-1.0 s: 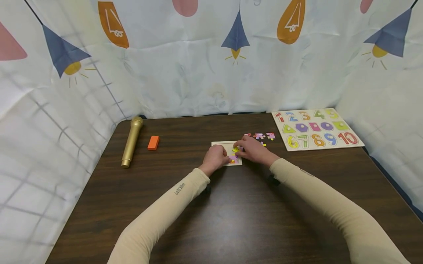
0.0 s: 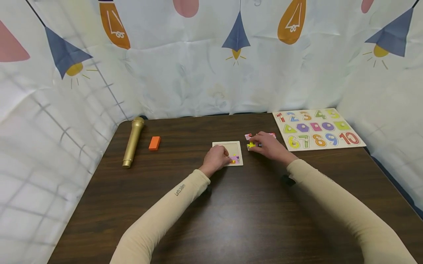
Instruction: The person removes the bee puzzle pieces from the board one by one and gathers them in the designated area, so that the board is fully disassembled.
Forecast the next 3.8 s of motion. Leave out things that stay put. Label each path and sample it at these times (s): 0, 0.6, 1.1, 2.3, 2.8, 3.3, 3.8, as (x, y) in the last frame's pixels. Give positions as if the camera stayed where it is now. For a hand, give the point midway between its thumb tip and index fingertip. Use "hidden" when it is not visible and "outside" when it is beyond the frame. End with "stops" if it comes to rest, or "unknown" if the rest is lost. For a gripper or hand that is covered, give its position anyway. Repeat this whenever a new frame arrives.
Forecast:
yellow and pink jigsaw piece: (251, 146) (274, 145) stops
left hand: (223, 160) (224, 160) (223, 160) (216, 159) (210, 160) stops
right hand: (245, 146) (269, 146) (269, 146) (232, 162) (227, 159) (215, 159) (214, 160)

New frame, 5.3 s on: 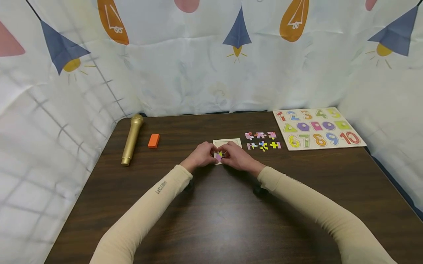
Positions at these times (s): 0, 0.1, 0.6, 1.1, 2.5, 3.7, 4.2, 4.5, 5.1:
pink corner jigsaw piece with yellow tip: (218, 156) (218, 156) (224, 156) (224, 157) (245, 154) (252, 157) (252, 157) (252, 157) hidden
right hand: (213, 157) (213, 157) (217, 156) (216, 158) (238, 155) (247, 158) (247, 158) (247, 158) (238, 155)

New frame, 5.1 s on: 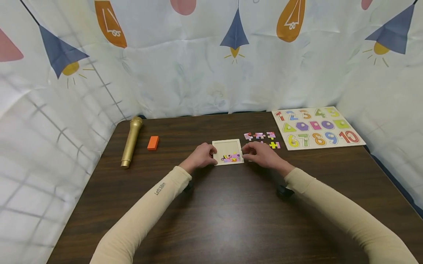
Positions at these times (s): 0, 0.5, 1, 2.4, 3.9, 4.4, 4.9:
right hand: (237, 155) (226, 154) (224, 158) stops

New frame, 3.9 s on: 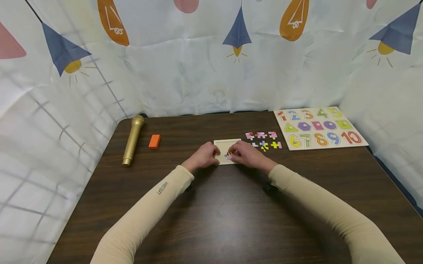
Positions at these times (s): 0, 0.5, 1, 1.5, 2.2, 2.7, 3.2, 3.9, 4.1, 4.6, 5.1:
pink jigsaw piece with bee stripes: (229, 156) (229, 156) (228, 156) (238, 155) (265, 157) (266, 158) stops
right hand: (224, 157) (223, 158) (223, 157) (233, 156) (260, 157) (262, 158) (262, 158) (262, 158) (260, 156) (246, 153) (239, 154)

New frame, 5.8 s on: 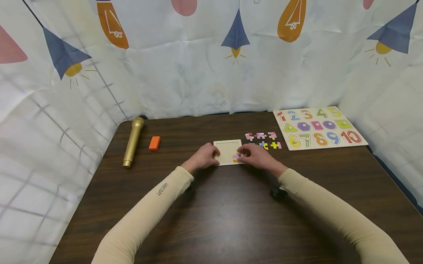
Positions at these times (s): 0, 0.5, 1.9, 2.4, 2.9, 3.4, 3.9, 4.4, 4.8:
pink corner jigsaw piece with orange patch: (237, 158) (236, 158) (235, 158) (235, 159) (235, 159) (235, 159) (246, 157) (266, 153) (277, 156)
right hand: (232, 157) (230, 159) (228, 159) (227, 160) (226, 161) (228, 160) (239, 158) (260, 154) (273, 157)

